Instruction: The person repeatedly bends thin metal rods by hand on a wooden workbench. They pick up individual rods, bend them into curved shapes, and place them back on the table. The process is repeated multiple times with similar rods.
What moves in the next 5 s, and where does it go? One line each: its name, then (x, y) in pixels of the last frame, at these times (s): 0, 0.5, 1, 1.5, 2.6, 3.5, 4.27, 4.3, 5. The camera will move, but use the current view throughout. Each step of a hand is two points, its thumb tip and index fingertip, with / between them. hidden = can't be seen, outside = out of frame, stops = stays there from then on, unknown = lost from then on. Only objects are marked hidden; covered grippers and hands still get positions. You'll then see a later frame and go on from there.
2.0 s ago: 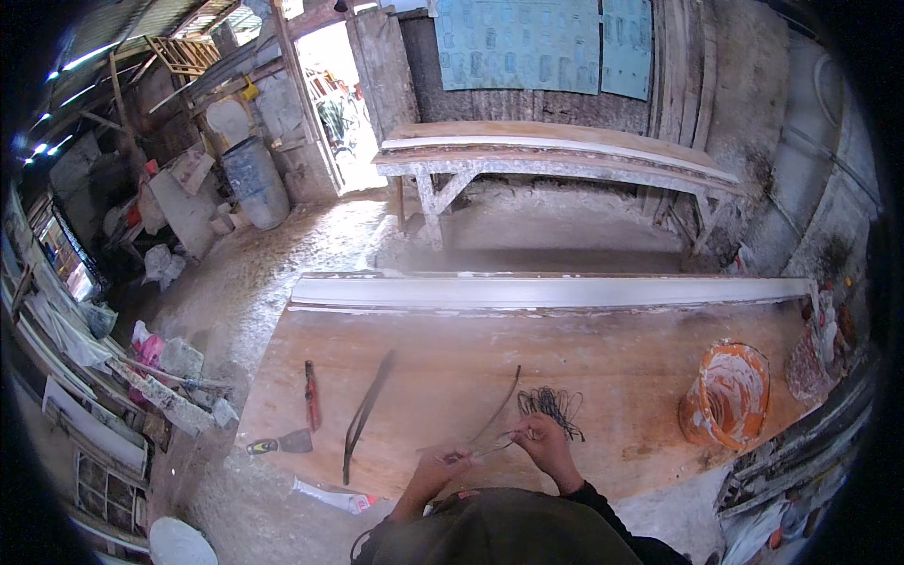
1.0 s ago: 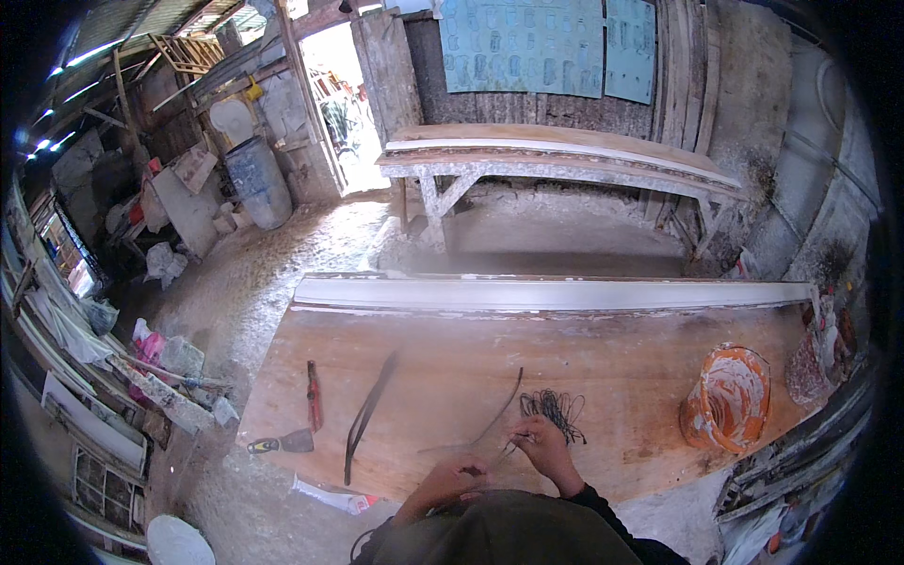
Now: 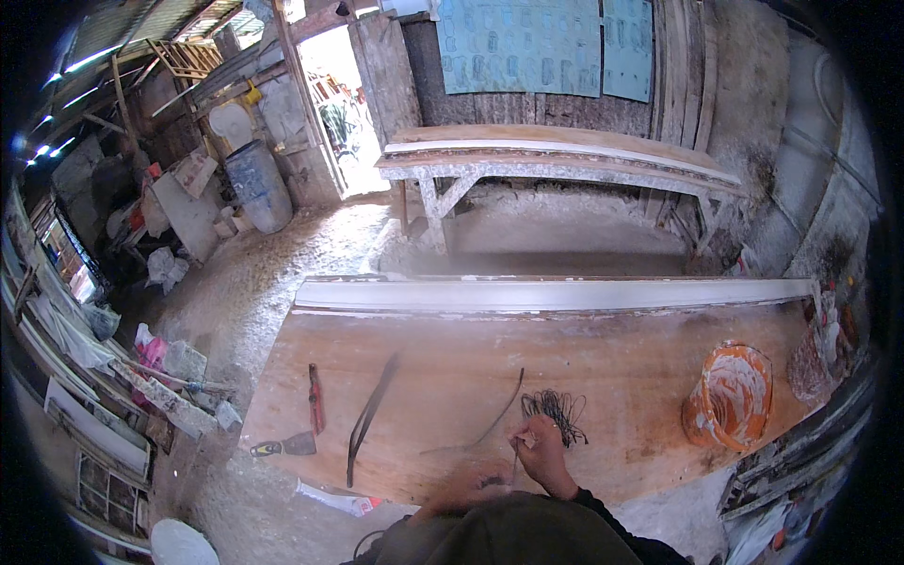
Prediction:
thin dark looped strip: (514, 465) (476, 462) (491, 450) (502, 445) (520, 455) (473, 467) (514, 465) (517, 463) (489, 449)
left hand: (510, 490)/(505, 486) (451, 441)/(441, 443) (485, 457)/(485, 454) (482, 461)/(483, 458) (509, 492)/(510, 482) (463, 443)/(458, 440) (503, 477)/(508, 477) (506, 483)/(511, 483) (453, 441)/(454, 440)
right hand: (514, 436)/(518, 432) (496, 471)/(491, 471) (499, 454)/(505, 452) (515, 436)/(518, 434) (519, 430)/(520, 427) (496, 496)/(487, 489) (516, 442)/(520, 441) (519, 438)/(523, 436) (514, 459)/(513, 455)

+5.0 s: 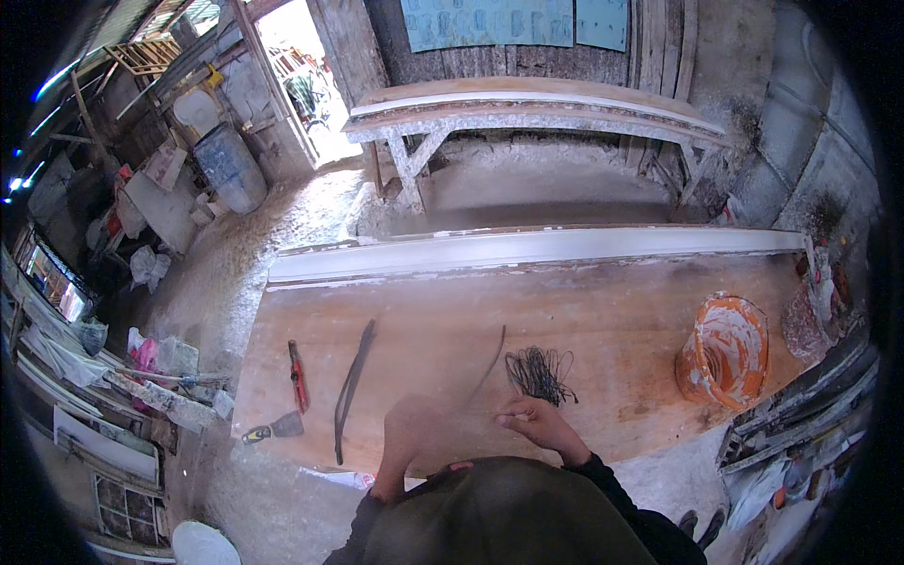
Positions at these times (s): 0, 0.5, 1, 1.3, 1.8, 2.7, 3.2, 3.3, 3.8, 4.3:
thin dark looped strip: (473, 415) (487, 434) (550, 385) hidden hidden hidden hidden hidden hidden hidden
thin dark flexible strip: (479, 384) (479, 384) (479, 384) (471, 397) (472, 417) (466, 363) (468, 372) (466, 372) (476, 378) (462, 389)
left hand: (435, 409)/(436, 408) (447, 400)/(445, 399) (455, 423)/(450, 413) (472, 433)/(472, 428) (428, 424)/(426, 413) (454, 413)/(455, 414) (469, 413)/(473, 412) (469, 412)/(474, 411) (470, 416)/(473, 414) (468, 421)/(473, 422)
right hand: (500, 425)/(499, 420) (496, 439)/(499, 442) (552, 396)/(559, 387) (503, 424)/(503, 399) (532, 408)/(535, 425) (523, 404)/(518, 399) (479, 422)/(478, 421) stops

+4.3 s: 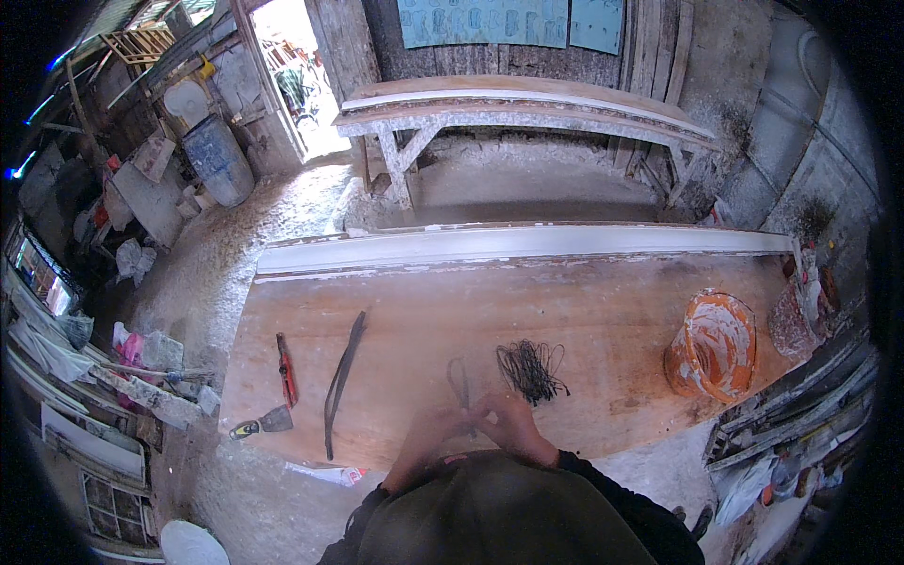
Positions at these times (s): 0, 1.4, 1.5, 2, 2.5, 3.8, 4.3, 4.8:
thin dark flexible strip: (458, 380) (456, 384) (445, 383) (434, 374) (448, 373) (493, 386) (490, 387) (477, 401)

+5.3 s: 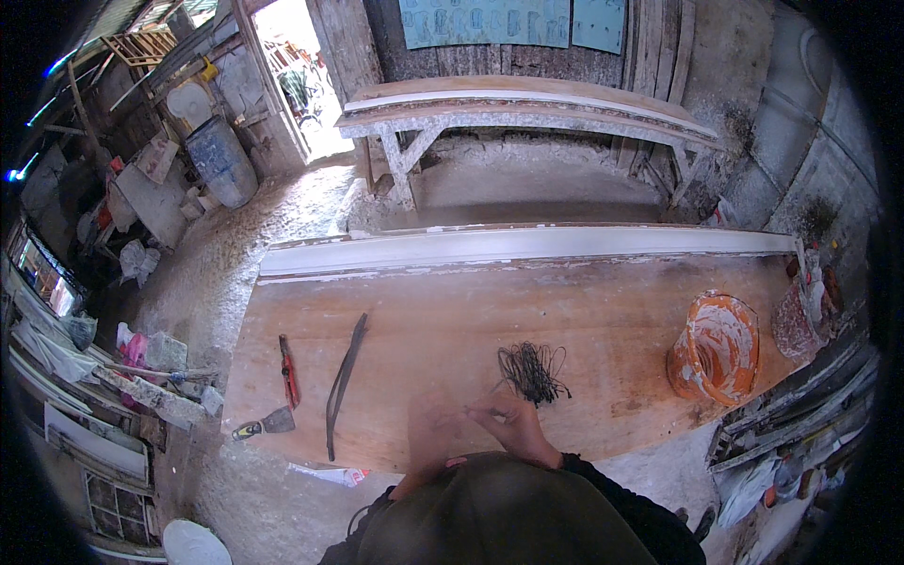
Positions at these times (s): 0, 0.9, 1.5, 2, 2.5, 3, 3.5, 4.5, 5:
thin dark flexible strip: (496, 393) (474, 411) (476, 408) (478, 403) (471, 412) stops
left hand: (462, 417)/(437, 397) (465, 416)/(447, 398) (469, 419)/(470, 413) (469, 420)/(466, 412) (470, 426)/(468, 419) (467, 421)/(464, 418) (437, 407)/(438, 404) (472, 428)/(470, 424) (447, 411)/(444, 410)

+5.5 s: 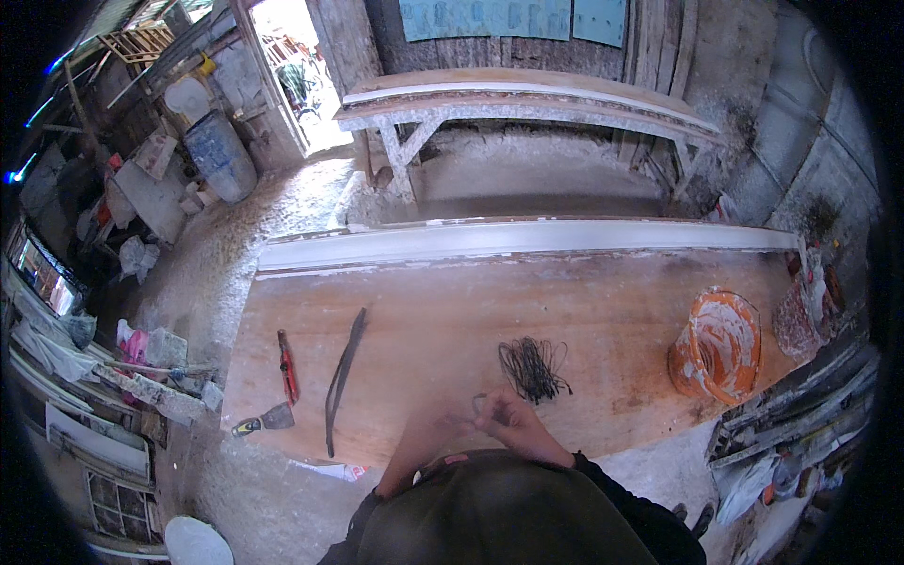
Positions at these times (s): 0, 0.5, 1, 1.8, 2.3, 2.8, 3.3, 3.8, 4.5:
thin dark flexible strip: (477, 403) (470, 407) (472, 410) (465, 408) (484, 420) (462, 421) (469, 419) (462, 409) (500, 432)
left hand: (466, 429)/(465, 420) (454, 429)/(451, 423) (461, 426)/(463, 415) (443, 412)/(441, 406) (463, 435)/(458, 404) (428, 407)/(422, 407) (461, 425)/(459, 422) (438, 404)/(431, 406) (489, 463)/(491, 461)
right hand: (478, 422)/(487, 417) (472, 431)/(484, 427) (508, 396)/(497, 384) (507, 405)/(497, 396) (493, 409)/(495, 392) (492, 431)/(485, 430) (490, 413)/(496, 411) (500, 417)/(498, 417) (504, 396)/(513, 396)

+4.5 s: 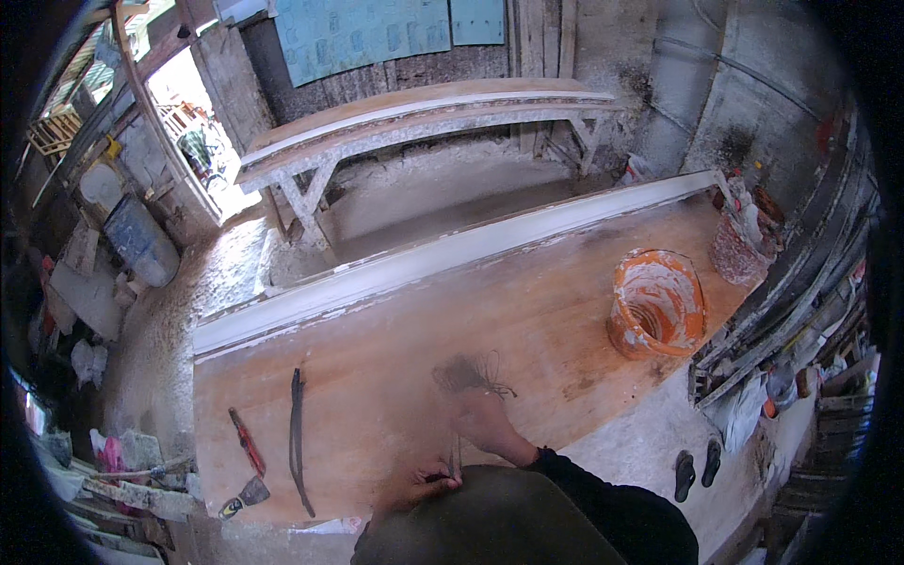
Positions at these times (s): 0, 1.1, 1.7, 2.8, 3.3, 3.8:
thin dark flexible strip: (455, 453) (443, 459) (417, 460) (428, 457) (441, 443) (426, 455)
left hand: (454, 485)/(455, 482) (437, 488)/(430, 485) (401, 447)/(397, 445) (413, 447)/(409, 446) (429, 466)/(422, 467) (406, 439)/(403, 439)
right hand: (449, 418)/(458, 416) (442, 425)/(442, 415) (439, 477)/(433, 474) (441, 460)/(445, 458) (447, 418)/(453, 411) (451, 469)/(448, 462)

